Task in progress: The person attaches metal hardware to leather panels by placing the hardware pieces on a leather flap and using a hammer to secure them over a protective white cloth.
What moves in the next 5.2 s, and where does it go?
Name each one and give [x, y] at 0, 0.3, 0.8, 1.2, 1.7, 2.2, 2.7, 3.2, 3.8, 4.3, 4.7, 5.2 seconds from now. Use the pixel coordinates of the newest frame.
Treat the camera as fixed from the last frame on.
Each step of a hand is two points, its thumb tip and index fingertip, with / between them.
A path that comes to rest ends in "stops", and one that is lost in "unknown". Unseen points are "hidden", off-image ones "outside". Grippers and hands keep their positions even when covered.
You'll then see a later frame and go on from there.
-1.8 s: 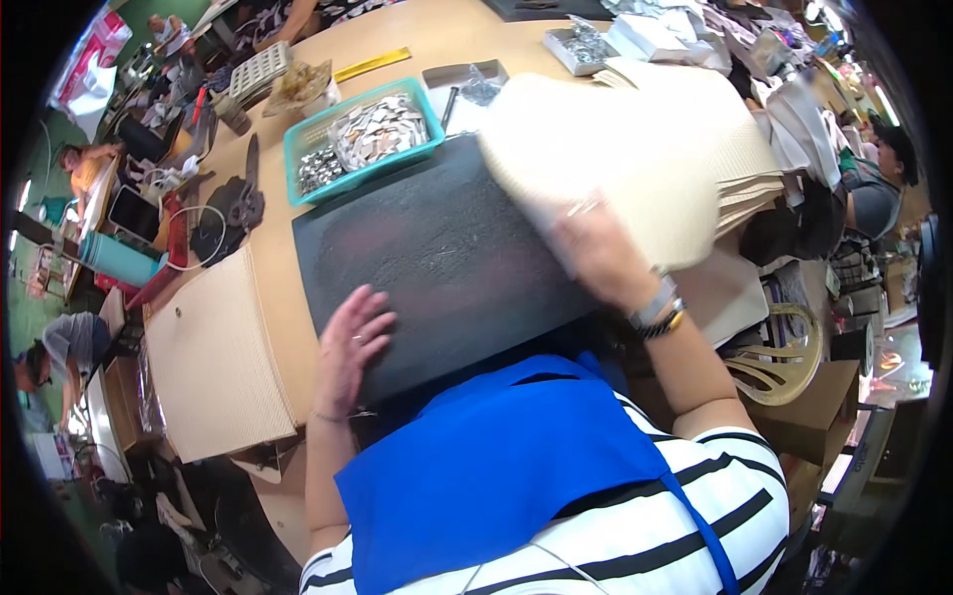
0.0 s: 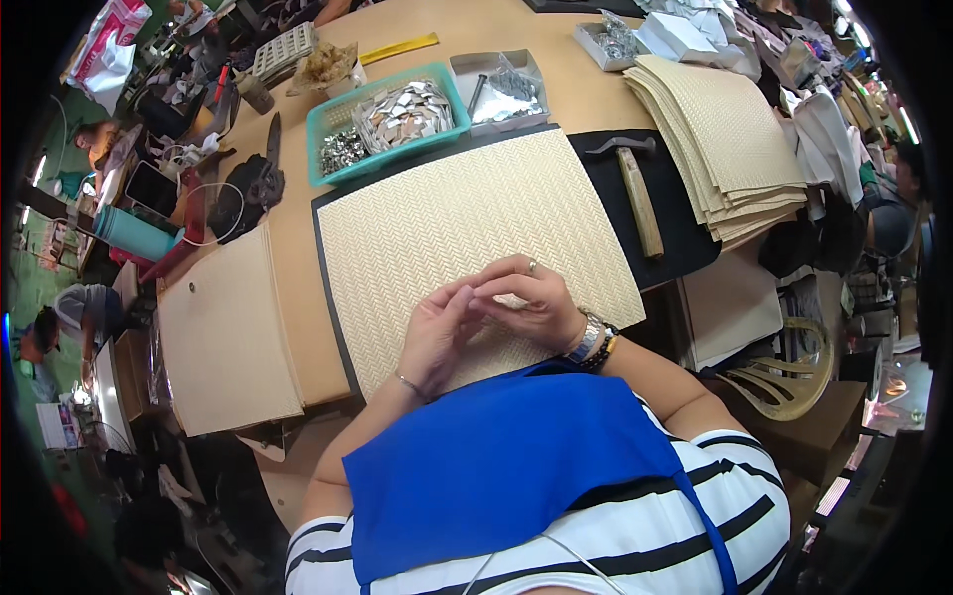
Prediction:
cream woven leather panel: [474, 250] [474, 250] [474, 250] [474, 250] [474, 250] [460, 269] [460, 270] [459, 263] [452, 260] [454, 256] stops
metal snap fastener: hidden [474, 295] [470, 295] [473, 290] [459, 164] [450, 170] stops
left hand: [463, 285]/[473, 274] [468, 301]/[474, 287] [470, 303]/[472, 289] [469, 293]/[475, 285] [440, 185]/[427, 160] [437, 165]/[428, 166] [435, 163]/[432, 165] [431, 164]/[432, 165] [435, 163]/[435, 165] [433, 164]/[433, 167] [427, 163]/[427, 166] [433, 167]/[432, 168]
right hand: [480, 306]/[478, 283] [485, 309]/[472, 291] [483, 312]/[467, 295] [488, 301]/[472, 286] [463, 167]/[462, 158] [457, 176]/[456, 167] [452, 179]/[450, 166] [456, 174]/[454, 163] [455, 179]/[454, 168] [451, 179]/[451, 169] [457, 176]/[455, 168] [448, 180]/[447, 162]

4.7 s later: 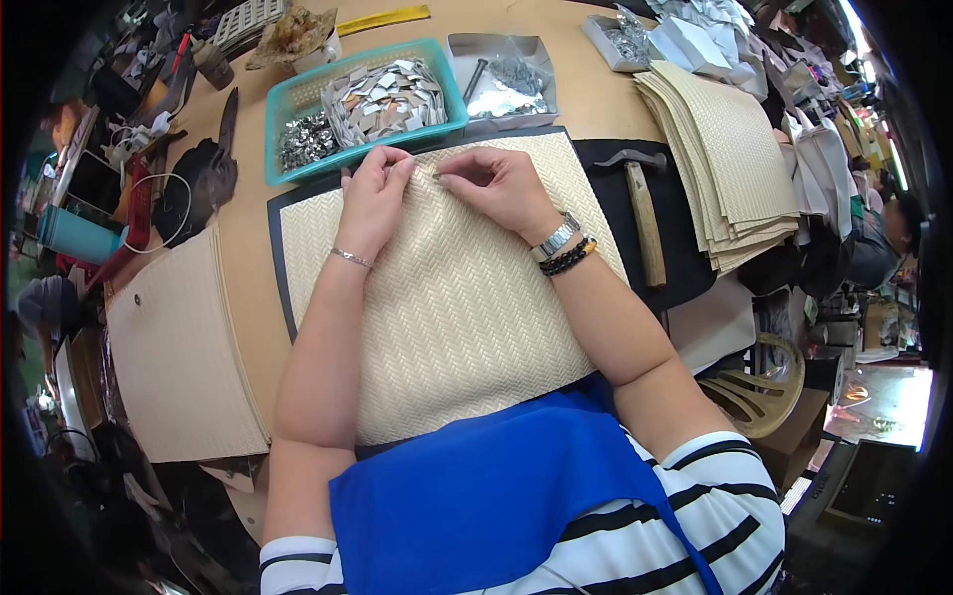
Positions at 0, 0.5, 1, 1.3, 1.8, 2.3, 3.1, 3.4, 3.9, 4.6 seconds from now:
cream woven leather panel: [447, 283] [448, 284] [465, 316] [458, 318] [450, 325] [472, 336] [481, 323] [479, 325] [483, 315] [475, 315]
left hand: [408, 159]/[408, 162] [417, 167]/[415, 167] [441, 237]/[438, 234] [461, 265]/[454, 256] [460, 263]/[456, 257] [457, 266]/[445, 224] [443, 255]/[433, 235] [443, 257]/[432, 234] [459, 260]/[455, 257] [457, 261]/[452, 259]
right hand: [446, 180]/[443, 169] [436, 185]/[437, 163] [464, 229]/[467, 224] [472, 256]/[473, 246] [366, 120]/[372, 116] [466, 245]/[462, 238] [466, 258]/[471, 249] [463, 255]/[474, 243] [519, 99]/[521, 90] [505, 93]/[507, 84]

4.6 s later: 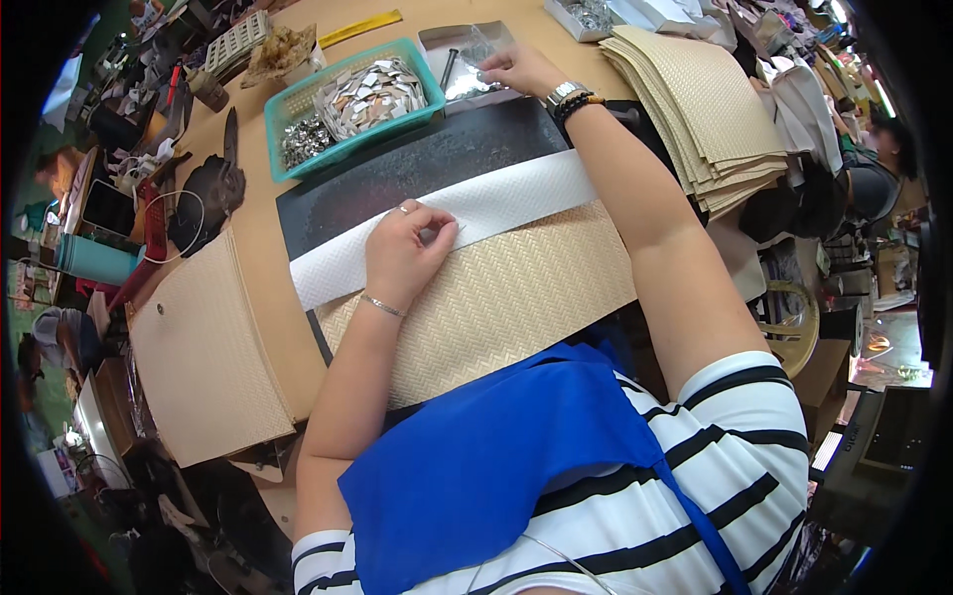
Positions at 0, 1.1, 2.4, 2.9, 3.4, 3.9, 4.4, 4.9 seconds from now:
wooden-handled hammer: [631, 115] [631, 115] [631, 115] [631, 115] [631, 115] [642, 143] [566, 210] [538, 228]
small metal washer: [482, 74] [501, 57] hidden hidden [455, 223] stops
right hand: [479, 75]/[480, 68] [497, 62]/[494, 57] outside/[643, 557] outside/[763, 544] [623, 158]/[626, 136] [634, 167]/[639, 156] [572, 256]/[569, 226] [554, 269]/[551, 236]

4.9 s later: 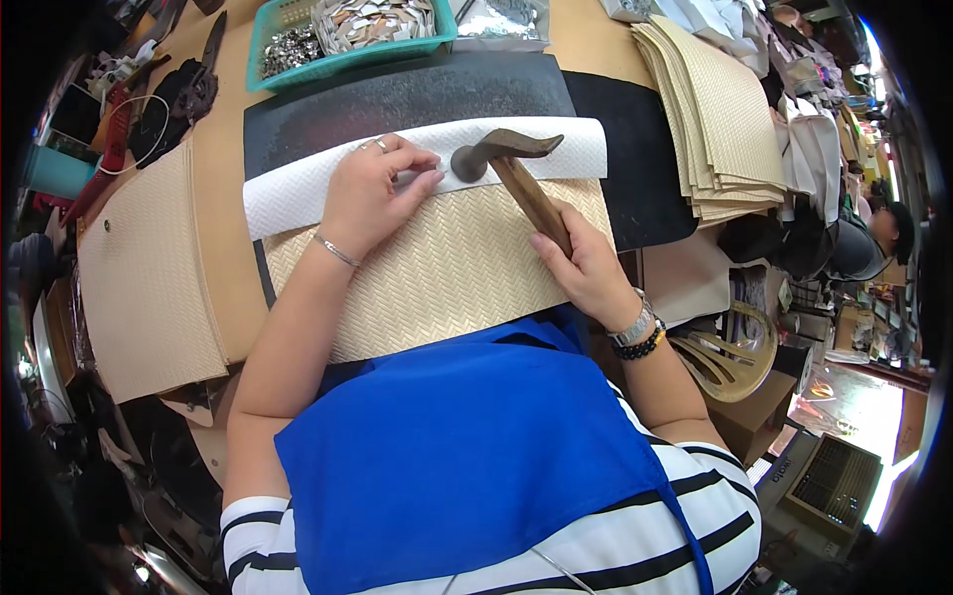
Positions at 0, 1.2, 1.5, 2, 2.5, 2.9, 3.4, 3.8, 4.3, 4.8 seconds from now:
cream woven leather panel: [435, 216] [435, 218] [435, 217] [432, 219] [433, 219] [433, 219] [432, 218] [434, 214] [418, 198] [125, 301]
wooden-handled hammer: [526, 190] [526, 192] [516, 192] [509, 186] [506, 185] [500, 173] [508, 179] [645, 184] stops
metal snap fastener: hidden hidden hidden hidden hidden hidden hidden hidden [411, 87] [101, 226]
left hand: [432, 175]/[433, 163] [425, 175]/[429, 158] [421, 175]/[422, 163] [421, 176]/[421, 165] [434, 190]/[425, 134] [442, 200]/[389, 93] [434, 210]/[396, 99] [295, 166]/[292, 138] [289, 218]/[291, 209] [92, 321]/[59, 326]
right hand: [535, 239]/[537, 202] [534, 237]/[538, 202] [522, 239]/[531, 172] [521, 234]/[527, 164] [532, 225]/[504, 162] [541, 213]/[489, 151] [533, 220]/[525, 156] [628, 196]/[633, 181] [558, 204]/[557, 174] [531, 207]/[529, 179]

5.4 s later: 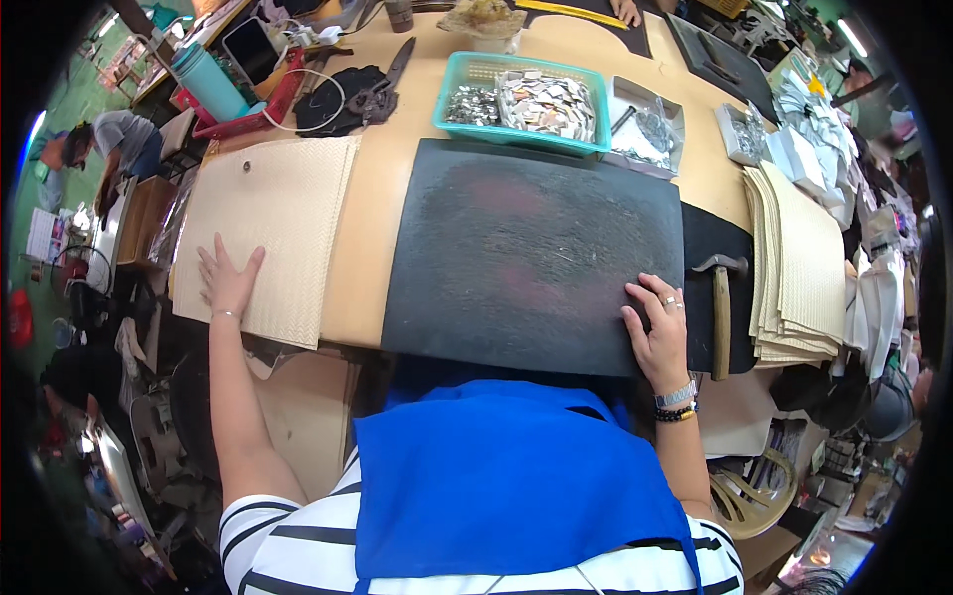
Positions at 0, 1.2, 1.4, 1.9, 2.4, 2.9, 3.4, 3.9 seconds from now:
cream woven leather panel: [807, 253] [807, 253] [806, 254] [656, 274] [555, 274] [542, 270] [534, 268] [534, 268]
left hand: [256, 249]/[217, 238] outside outside [480, 242]/[525, 261] [419, 235]/[413, 211] [406, 236]/[393, 200] [471, 107]/[464, 93] [454, 84]/[448, 81]
right hand: [626, 311]/[632, 288] [777, 277]/[802, 271] [783, 279]/[798, 274] [587, 338]/[575, 296] [656, 305]/[674, 282] [649, 300]/[671, 273] [626, 295]/[646, 267] [629, 293]/[648, 268]

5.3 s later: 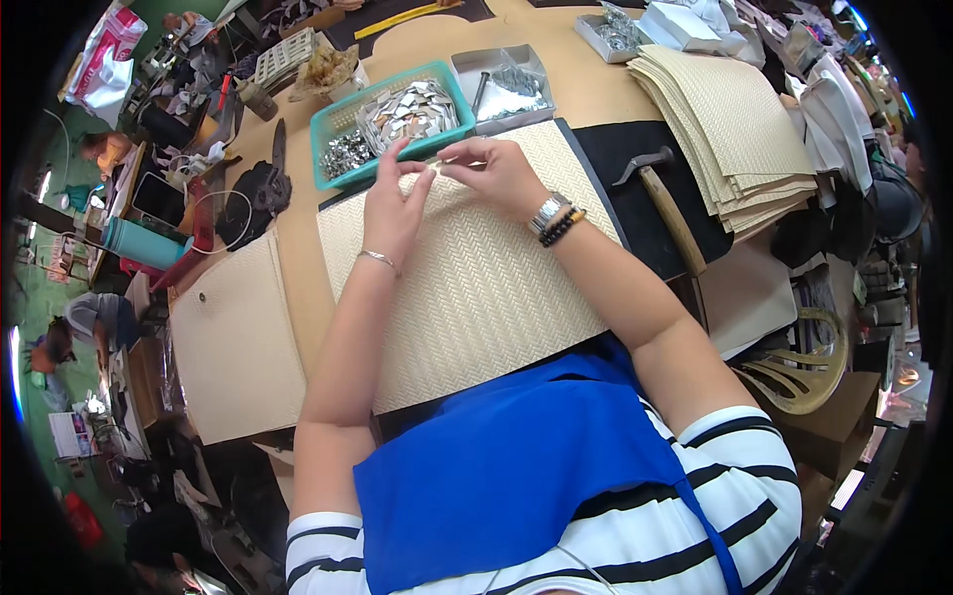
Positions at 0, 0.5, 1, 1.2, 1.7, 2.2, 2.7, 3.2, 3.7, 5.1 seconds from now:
cream woven leather panel: [471, 268] [470, 266] [468, 269] [467, 270] [477, 288] [488, 299] [488, 294] [482, 290] [482, 295] [481, 306]
left hand: [430, 175]/[408, 146] [428, 173]/[419, 164] [425, 162]/[423, 162] [424, 164]/[422, 165] [435, 212]/[438, 205] [469, 268]/[464, 260] [473, 264]/[467, 261] [473, 266]/[467, 262] [460, 256]/[462, 243] [459, 263]/[454, 245]
right hand: [446, 171]/[442, 158] [449, 173]/[447, 160] [442, 178]/[443, 166] [440, 182]/[440, 169] [462, 199]/[462, 198] [491, 285]/[486, 275] [464, 105]/[461, 97] [399, 129]/[401, 122] [448, 185]/[445, 182] [475, 256]/[479, 243]

